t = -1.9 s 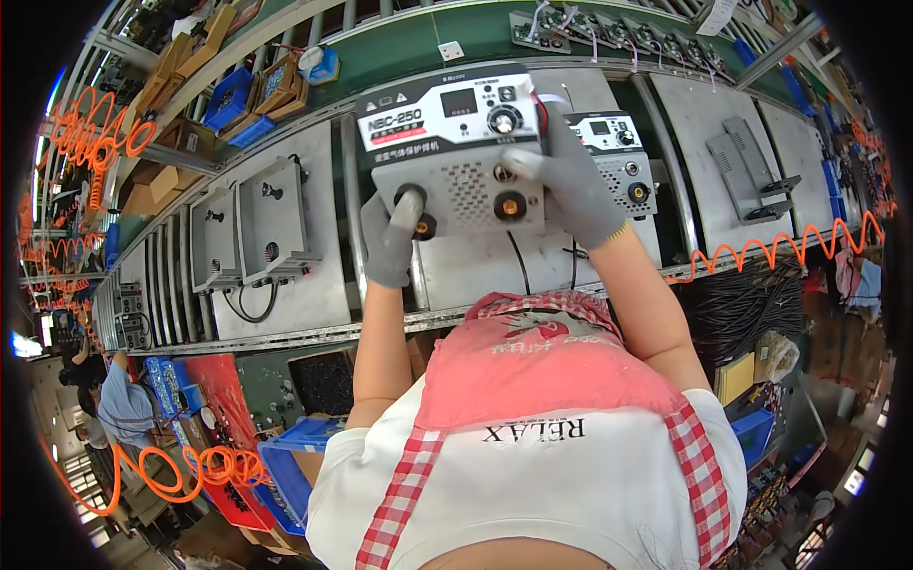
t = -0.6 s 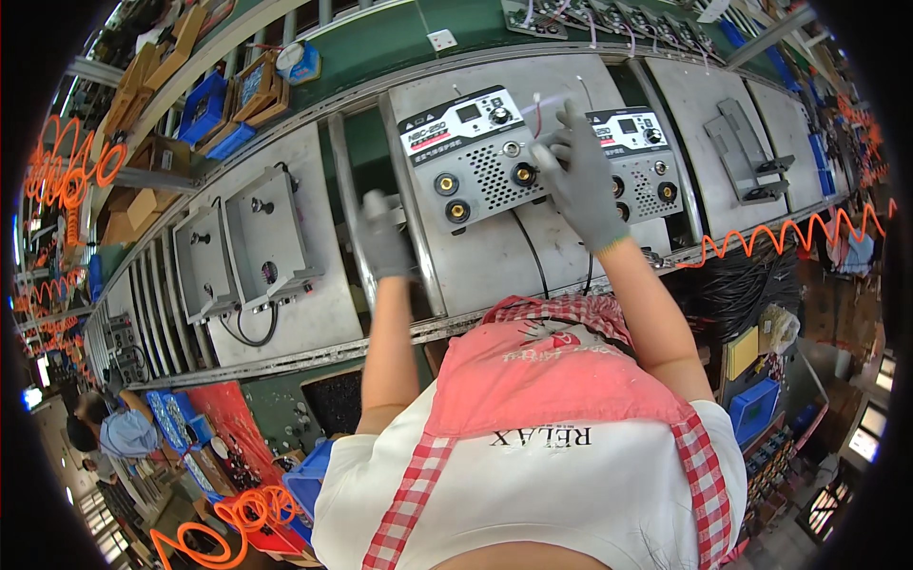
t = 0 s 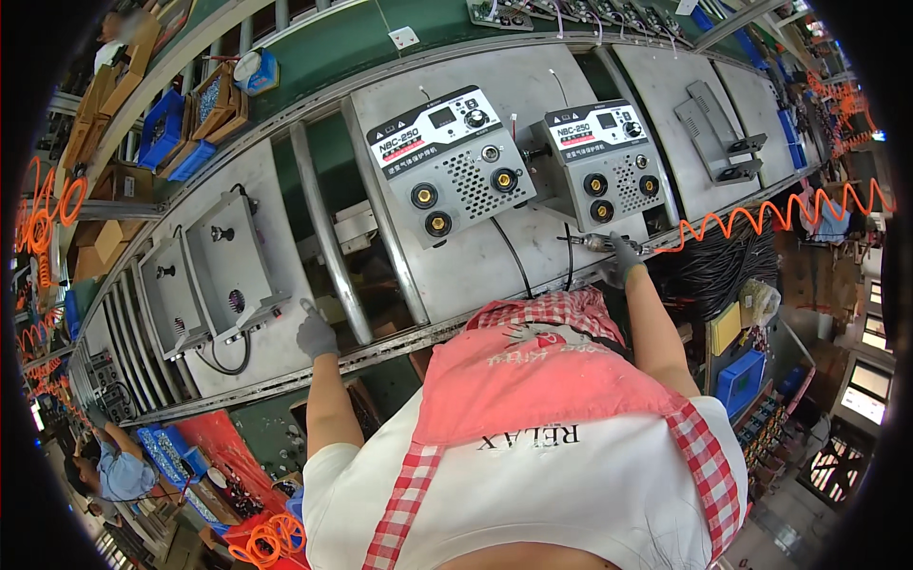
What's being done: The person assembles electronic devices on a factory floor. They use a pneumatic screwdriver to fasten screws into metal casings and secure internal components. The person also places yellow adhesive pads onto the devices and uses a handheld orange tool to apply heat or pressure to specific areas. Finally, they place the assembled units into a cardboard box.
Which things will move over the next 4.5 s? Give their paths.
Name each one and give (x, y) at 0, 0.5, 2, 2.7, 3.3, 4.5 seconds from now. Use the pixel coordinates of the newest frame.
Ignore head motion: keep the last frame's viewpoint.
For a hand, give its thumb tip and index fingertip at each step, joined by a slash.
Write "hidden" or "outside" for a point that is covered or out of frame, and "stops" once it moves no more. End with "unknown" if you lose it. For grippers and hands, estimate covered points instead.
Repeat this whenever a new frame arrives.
pneumatic screwdriver: (606, 244) (606, 243) (776, 332) (647, 247) (495, 166) (681, 284)
orange coiled air hose: (770, 217) (770, 217) (846, 352) (825, 293) (736, 202) (800, 302)
metal pallet carrying two casings: (235, 285) (135, 357) stops
left hand: (320, 315)/(302, 301) (296, 280)/(300, 274) (588, 238)/(599, 261) (465, 228)/(486, 257) (448, 192)/(447, 178) (664, 342)/(634, 315)
right hand: (613, 235)/(609, 249) (610, 230)/(607, 231) (800, 334)/(825, 288) (619, 202)/(626, 145) (460, 171)/(477, 107) (693, 280)/(704, 240)

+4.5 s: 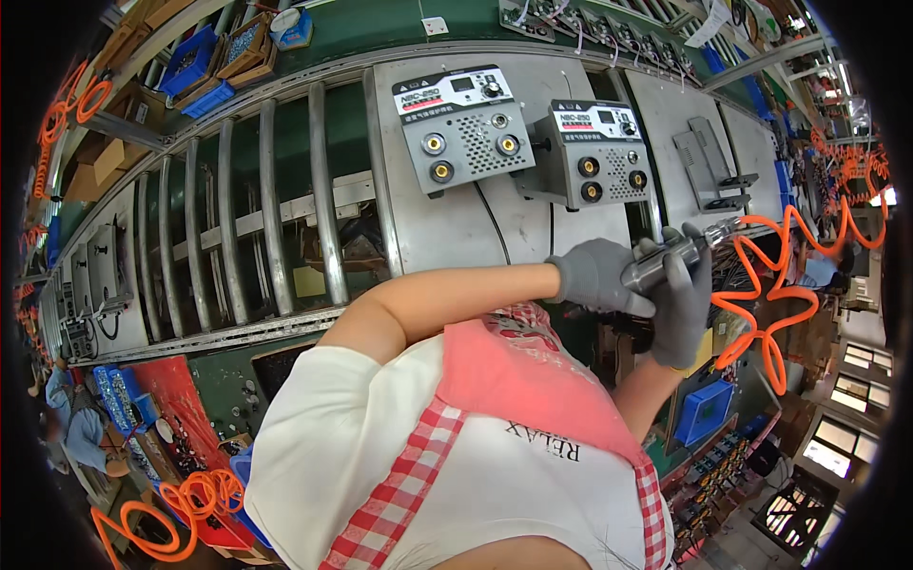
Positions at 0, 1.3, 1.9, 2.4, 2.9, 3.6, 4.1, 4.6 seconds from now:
pneumatic screwdriver: (663, 262) (672, 279) (665, 317) (657, 308) (647, 291) (660, 317) (756, 354) (735, 321)
orange coiled air hose: (778, 285) (761, 289) (793, 322) (772, 292) (752, 289) (808, 300) (789, 430) (817, 420)
left hand: (644, 318)/(615, 296) (672, 305)/(646, 300) (672, 308)/(663, 333) (666, 311)/(645, 328) (654, 296)/(627, 311) (681, 306)/(662, 333) (631, 327)/(634, 332) (600, 207)/(610, 228)
right hand: (676, 253)/(687, 226) (736, 330)/(741, 326) (778, 370)/(786, 378) (751, 338)/(777, 359) (750, 349)/(746, 336) (674, 321)/(657, 282) (769, 390)/(788, 363) (722, 317)/(772, 299)

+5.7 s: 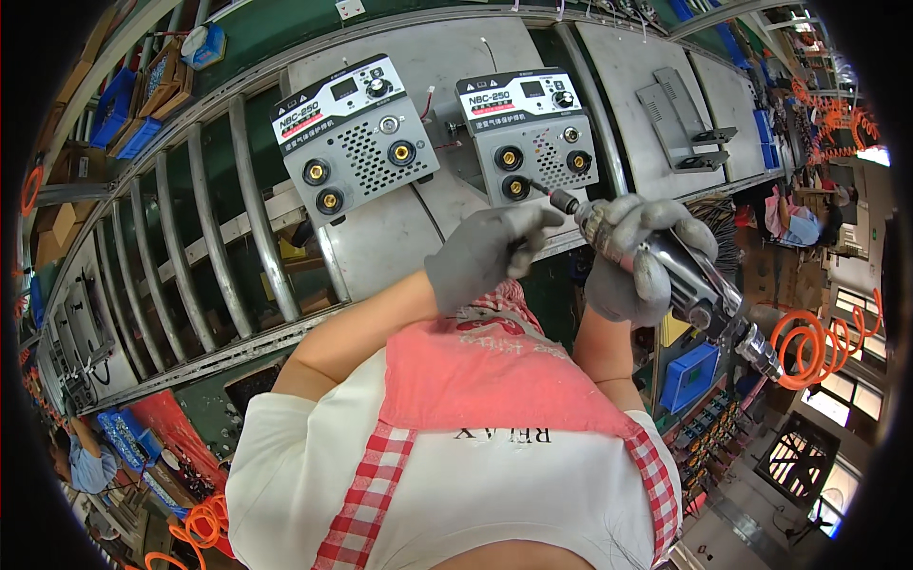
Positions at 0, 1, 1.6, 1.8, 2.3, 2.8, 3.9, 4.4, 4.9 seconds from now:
pneumatic screwdriver: (663, 271) (647, 141) (543, 250) (551, 280) (501, 329) (463, 312) (438, 314) (420, 313) (407, 310)
orange coiled air hose: (820, 342) (856, 178) (746, 375) (735, 309) (711, 372) (702, 367) (692, 359) (675, 373) (665, 372)
left hand: (535, 208)/(556, 220) (523, 165)/(506, 147) (553, 248)/(553, 252) (563, 287)/(555, 284) (428, 259)/(435, 255) (393, 221)/(405, 218) (377, 234)/(385, 237) (354, 231)/(367, 239) (338, 237)/(353, 240)
right hand: (648, 265)/(706, 227) (583, 120)/(611, 82) (524, 314)/(521, 307) (591, 369)/(614, 348) (501, 352)/(490, 345) (466, 351)/(469, 328) (436, 354)/(441, 332) (420, 356)/(430, 334) (406, 353)/(419, 332)

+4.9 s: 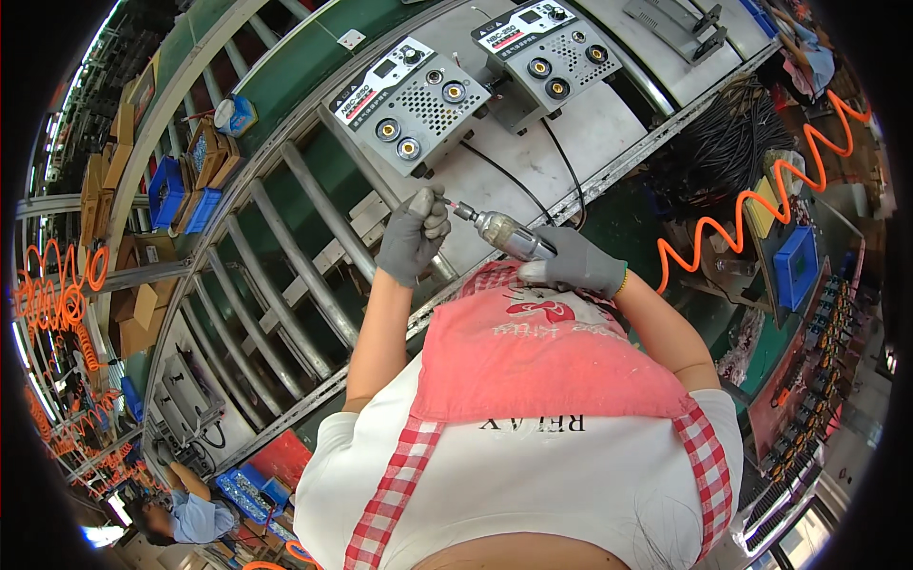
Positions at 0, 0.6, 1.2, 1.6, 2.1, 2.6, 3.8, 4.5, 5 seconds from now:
pneumatic screwdriver: (511, 237) (487, 222) (492, 217) (529, 234) (555, 222) (557, 209) (542, 166) (533, 156) (603, 186)
orange coiled air hose: (763, 199) (747, 203) (749, 188) (764, 205) (780, 190) (783, 184) (775, 154) (756, 97) (799, 165)
left hand: (424, 192)/(440, 194) (373, 146)/(382, 129) (366, 140)/(386, 125) (429, 192)/(437, 186) (478, 156)/(489, 165) (492, 147)/(502, 150) (463, 56)/(442, 67) (444, 52)/(422, 59) (453, 66)/(465, 57)
right hand: (523, 275)/(529, 259) (496, 259)/(508, 252) (503, 253)/(509, 247) (540, 269)/(541, 251) (567, 260)/(564, 245) (569, 243)/(561, 231) (552, 198)/(555, 197) (539, 191)/(544, 193) (606, 225)/(607, 223)

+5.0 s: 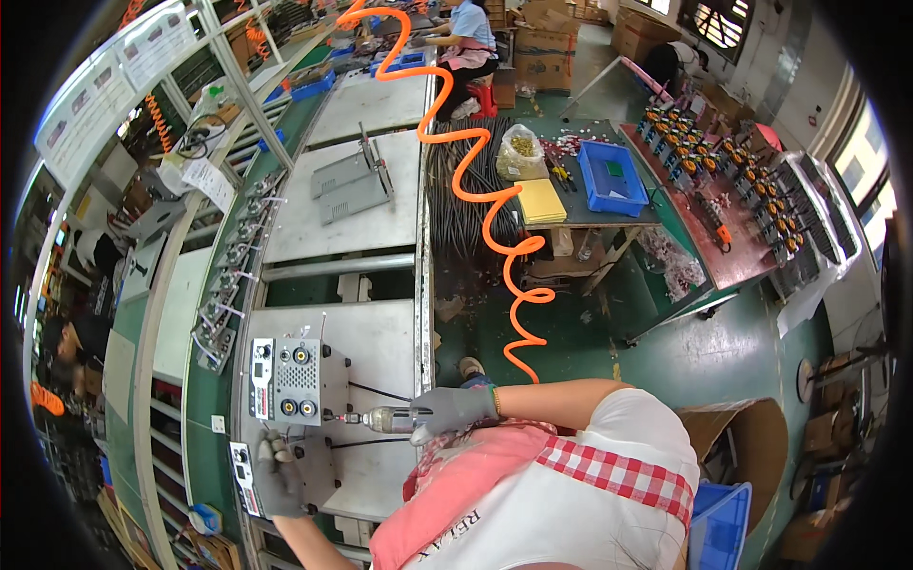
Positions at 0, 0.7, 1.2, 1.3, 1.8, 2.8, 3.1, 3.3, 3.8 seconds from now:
pneumatic screwdriver: (392, 420) (405, 422) (407, 421) (406, 423) (417, 396) (393, 405) (395, 406) (394, 406) (386, 409)
orange coiled air hose: (478, 185) (495, 172) (498, 184) (499, 188) (513, 182) (471, 194) (478, 200) (482, 200) (474, 197)
left hand: (262, 444)/(263, 428) (333, 419)/(345, 420) (335, 421)/(342, 413) (337, 420)/(344, 417) (296, 415)/(294, 407) (298, 410)/(308, 394) (295, 411)/(304, 392) (295, 411)/(303, 391) (293, 409)/(295, 391)
right hand: (416, 443)/(426, 428) (431, 445)/(433, 430) (433, 442)/(435, 427) (436, 443)/(434, 427) (436, 419)/(443, 405) (419, 421)/(416, 408) (416, 426)/(416, 409) (415, 427)/(415, 410) (404, 426)/(411, 416)

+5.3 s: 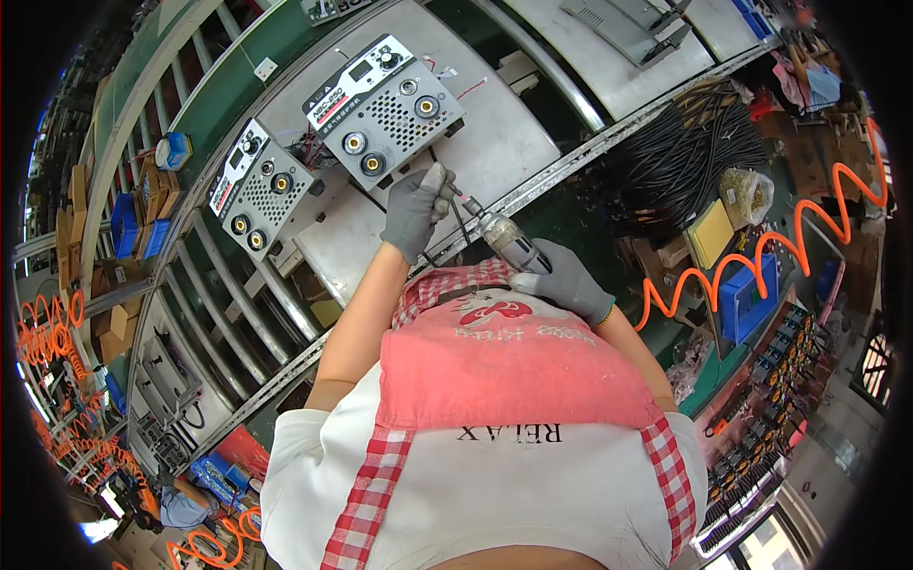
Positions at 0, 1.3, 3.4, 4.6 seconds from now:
NBC-250 welder casing: (262, 191) (262, 191) (262, 191) (329, 155)
NBC-250 welder casing: (382, 114) (385, 122) (431, 68) (455, 71)
pneumatic screwdriver: (511, 242) (519, 201) hidden hidden
orange coiled air hose: (770, 256) (770, 232) (753, 129) (753, 129)
left hand: (439, 166)/(452, 180) (464, 77)/(436, 88) (316, 397)/(325, 411) (374, 172)/(346, 165)
right hand: (515, 282)/(521, 265) (513, 243)/(513, 226) (565, 154)/(567, 145) (468, 100)/(488, 92)

